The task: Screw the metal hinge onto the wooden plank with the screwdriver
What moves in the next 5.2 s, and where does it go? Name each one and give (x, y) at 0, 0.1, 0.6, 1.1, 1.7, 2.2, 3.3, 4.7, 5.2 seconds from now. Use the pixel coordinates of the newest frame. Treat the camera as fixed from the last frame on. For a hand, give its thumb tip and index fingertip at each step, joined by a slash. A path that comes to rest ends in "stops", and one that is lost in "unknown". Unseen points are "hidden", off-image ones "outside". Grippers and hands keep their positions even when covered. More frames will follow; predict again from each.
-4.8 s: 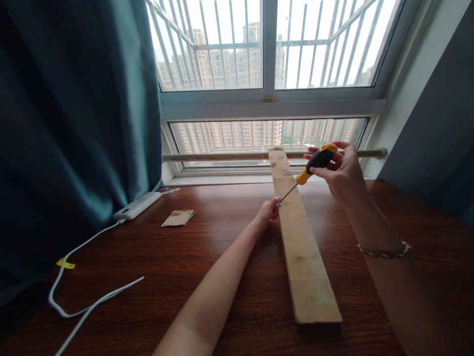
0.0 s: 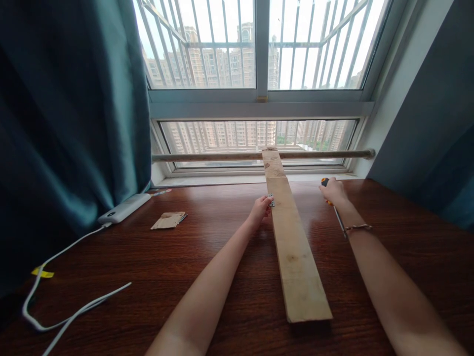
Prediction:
yellow and black screwdriver: (327, 194) (324, 197) (315, 201) (317, 210) stops
right hand: (320, 185)/(329, 181) (316, 191)/(325, 188) (312, 203)/(320, 199) (280, 196)/(282, 197) (272, 201)/(273, 201) (284, 185)/(284, 184) (271, 196)/(271, 195) (271, 192)/(271, 192) unknown

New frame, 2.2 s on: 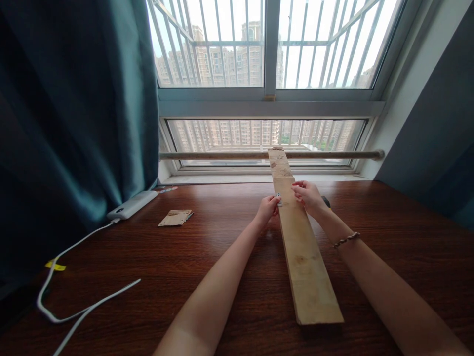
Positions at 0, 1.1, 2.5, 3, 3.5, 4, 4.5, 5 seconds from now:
small metal hinge: (279, 203) (279, 203) (279, 202) (276, 203) (257, 200) (203, 220) (180, 210) hidden
left hand: (282, 196)/(278, 204) (283, 196)/(281, 201) (282, 197)/(279, 201) (278, 197)/(275, 201) (263, 200)/(253, 202) (201, 220)/(205, 218) (177, 215)/(178, 213) (172, 213)/(167, 220)
right hand: (292, 185)/(292, 184) (279, 196)/(278, 194) (279, 192)/(279, 192) unknown

